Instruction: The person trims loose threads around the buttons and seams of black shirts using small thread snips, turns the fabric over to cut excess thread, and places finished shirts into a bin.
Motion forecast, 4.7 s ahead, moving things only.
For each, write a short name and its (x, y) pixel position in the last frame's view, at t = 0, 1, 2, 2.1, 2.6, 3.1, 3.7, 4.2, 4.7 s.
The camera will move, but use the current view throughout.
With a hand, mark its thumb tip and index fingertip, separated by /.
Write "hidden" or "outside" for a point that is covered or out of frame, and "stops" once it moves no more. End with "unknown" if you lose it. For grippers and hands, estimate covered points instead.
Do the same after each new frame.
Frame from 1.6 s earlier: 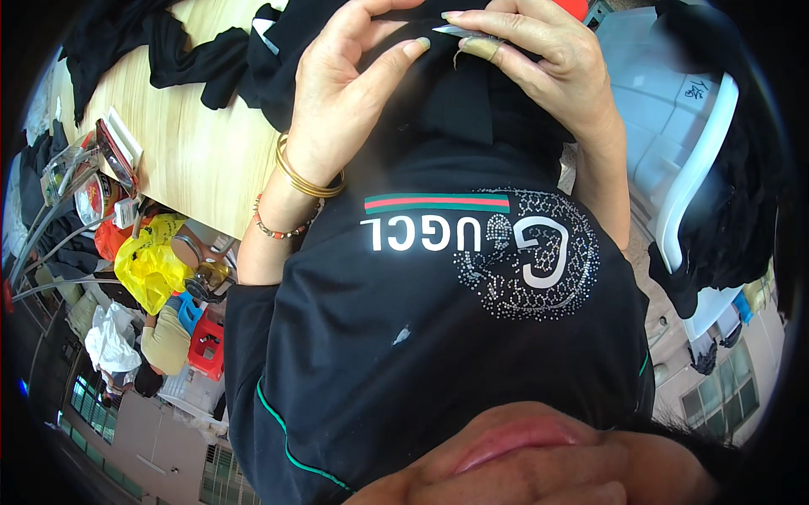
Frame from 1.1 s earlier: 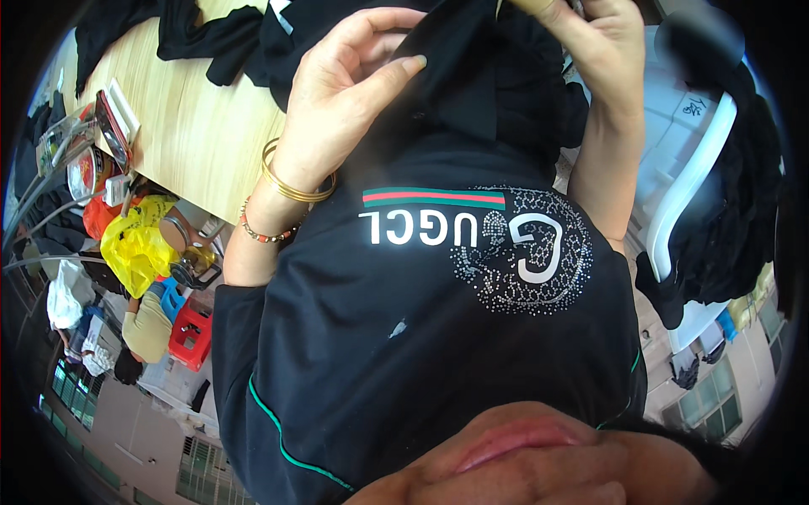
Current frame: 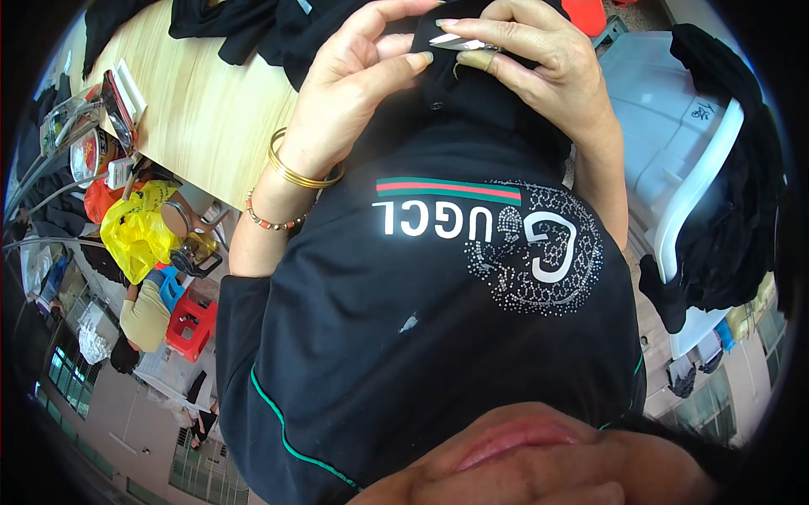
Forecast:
small metal thread snips: (468, 44) (612, 25) (601, 91) (598, 91) (640, 105) (630, 85) (614, 57) (636, 49) (594, 17)
black buttoned shirt: (449, 76) outside outside stops
black buttoned shirt: hidden (548, 44) (462, 22) (491, 45) (528, 62) (545, 27) (473, 48) (483, 28) (376, 22)
right hand: (466, 57)/(448, 21) (588, 14)/outside (582, 75)/(583, 60) (579, 79)/(581, 65) (627, 93)/(624, 90) (710, 74)/(704, 51) (596, 35)/(591, 22) (612, 30)/(611, 22) (549, 13)/outside

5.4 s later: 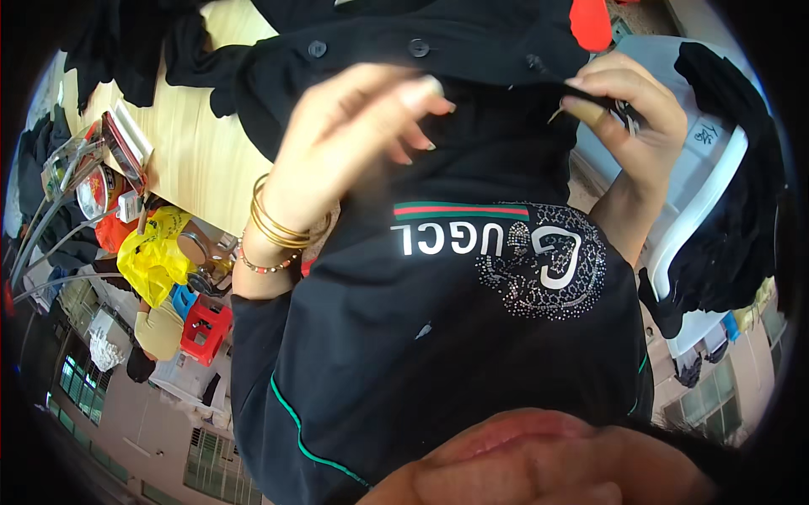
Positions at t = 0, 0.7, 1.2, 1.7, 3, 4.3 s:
small metal thread snips: (619, 111) (492, 47) (462, 48) (463, 53) (615, 42) (571, 27)
black buttoned shirt: (436, 61) (429, 87) (432, 91) (433, 93) (498, 96) (476, 68)
left hand: (404, 85)/(428, 98) (365, 63)/(380, 76) (371, 67)/(377, 90) unknown
right hand: (569, 103)/(569, 82) (478, 66)/(464, 12) (461, 70)/(435, 19) (459, 74)/(433, 26) (589, 42)/(594, 0) (541, 35)/outside

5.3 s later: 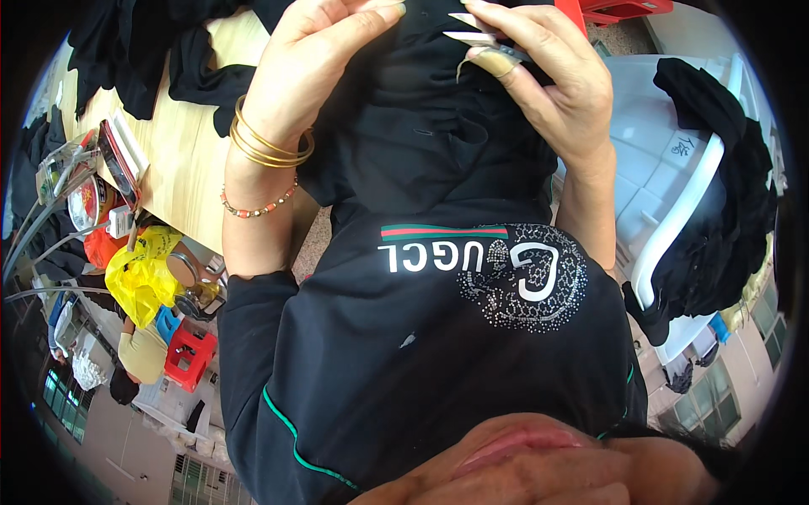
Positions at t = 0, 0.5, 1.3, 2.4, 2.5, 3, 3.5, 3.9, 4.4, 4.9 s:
small metal thread snips: (490, 39) (469, 32) (493, 16) (363, 54) (363, 52) (645, 57) (639, 118) (533, 141) (570, 136) (597, 134)
black buttoned shirt: (423, 101) (424, 102) (416, 105) (383, 122) (381, 120) (452, 72) hidden outside stops
black buttoned shirt: hidden hidden hidden hidden hidden hidden (436, 108) (442, 90) (485, 109) (439, 90)
left hand: (399, 5)/outside (407, 12)/outside (352, 47)/(348, 35) (330, 32)/outside (323, 32)/outside (339, 132)/(413, 102) unknown
right hand: (477, 50)/outside (462, 46)/(454, 5) (473, 31)/outside (383, 59)/(357, 29) (382, 57)/(356, 28) (637, 63)/(651, 34) (642, 106)/(645, 87) (514, 159)/(507, 128) (633, 48)/(624, 46) (578, 116)/(576, 111)

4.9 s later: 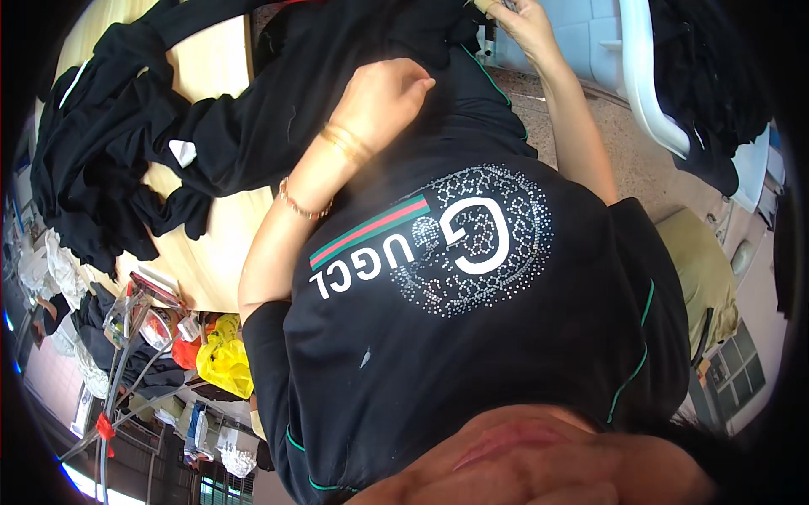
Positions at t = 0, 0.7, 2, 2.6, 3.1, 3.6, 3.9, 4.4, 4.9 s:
small metal thread snips: (508, 5) (475, 6) (326, 73) (259, 78) (234, 95) (227, 97) (228, 95) (219, 101) (220, 96)
black buttoned shirt: (322, 88) (380, 69) (290, 116) (276, 133) (285, 133) (284, 129) (279, 132) (280, 134) (292, 129)
left hand: (426, 83)/(420, 74) (372, 55)/(374, 38) (211, 125)/(211, 139) (187, 149)/(197, 130) (194, 148)/(206, 131) (194, 146)/(206, 129) (204, 135)/(209, 125) (221, 124)/(216, 126) (220, 125)/(210, 125)
right hand: (474, 4)/(472, 1) (441, 27)/outside (316, 100)/(275, 84) (264, 103)/(221, 78) (245, 104)/(200, 89) (241, 101)/(194, 89) (243, 99)/(196, 83) (238, 98)/(192, 92) (235, 95)/(194, 83)

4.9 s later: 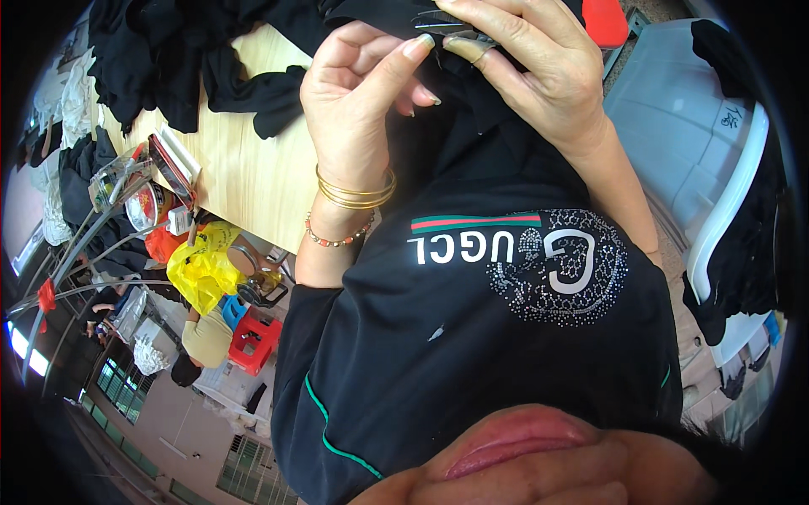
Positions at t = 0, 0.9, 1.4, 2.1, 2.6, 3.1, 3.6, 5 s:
small metal thread snips: (453, 24) (456, 30) (574, 45) (519, 78) (512, 80) hidden hidden (601, 59)
black buttoned shirt: (468, 101) (469, 106) (499, 102) (474, 121) (476, 121) (477, 119) hidden (532, 97)
left hand: (418, 47)/(395, 36) (402, 54)/(373, 16) (403, 51)/(460, 22) (437, 75)/(459, 56) (441, 76)/(452, 62) (443, 76)/(455, 61) unknown
right hand: (457, 34)/outside (464, 43)/(448, 10) (542, 48)/(543, 17) (504, 89)/(498, 50) (505, 94)/(493, 57) unknown

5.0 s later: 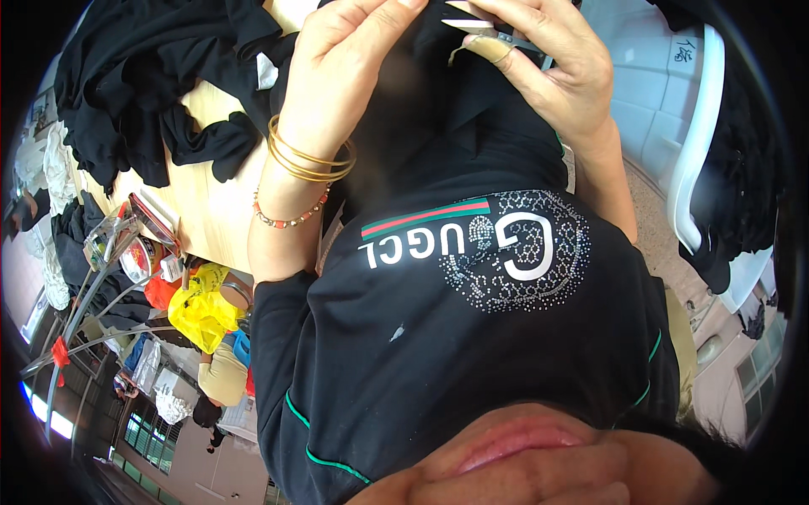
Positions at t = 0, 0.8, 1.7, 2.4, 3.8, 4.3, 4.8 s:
small metal thread snips: (490, 27) (565, 18) (490, 30) (504, 16) (584, 66) (745, 207) (759, 182)
black buttoned shirt: (430, 88) (432, 82) (403, 100) (377, 70) outside hidden hidden
left hand: outside/(433, 8) (370, 44)/(379, 36) (327, 60)/(338, 37) (316, 34)/(328, 11) (117, 5)/(116, 11) unknown
right hand: (471, 39)/outside (513, 37)/(524, 23) (463, 45)/outside (475, 26)/outside (568, 86)/(574, 44) (744, 189)/(743, 182) (750, 161)/(763, 173)

